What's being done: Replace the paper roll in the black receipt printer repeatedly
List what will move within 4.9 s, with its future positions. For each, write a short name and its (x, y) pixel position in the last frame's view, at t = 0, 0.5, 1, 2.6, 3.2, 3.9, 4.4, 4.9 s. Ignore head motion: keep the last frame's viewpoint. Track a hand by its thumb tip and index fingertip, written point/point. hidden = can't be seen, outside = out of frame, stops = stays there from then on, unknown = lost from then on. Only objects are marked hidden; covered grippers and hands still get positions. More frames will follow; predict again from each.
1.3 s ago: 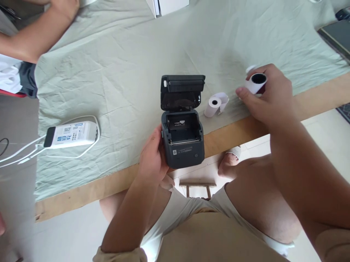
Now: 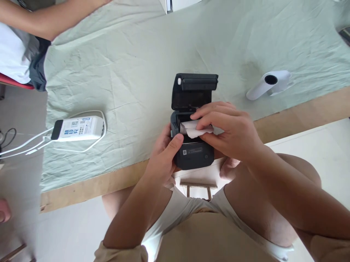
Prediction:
black receipt printer: (192, 130) (192, 128) (192, 137) hidden (189, 127) (189, 127) (189, 127) hidden
thin paper roll with wide black core: (264, 86) (264, 86) (264, 86) (264, 86) (264, 86) (263, 84) (252, 91) (251, 93)
thick white paper roll with small core: (196, 128) (194, 136) hidden (192, 134) (232, 99) (220, 103) stops
left hand: (186, 126)/(186, 121) (196, 137)/(176, 115) (194, 138)/(181, 118) unknown
right hand: (204, 127)/(201, 133) (210, 134)/(214, 124) (202, 134)/(198, 106) (196, 131)/(190, 125) (215, 106)/(222, 99) (249, 95)/(257, 78) (244, 100)/(245, 82) (245, 103)/(243, 81)

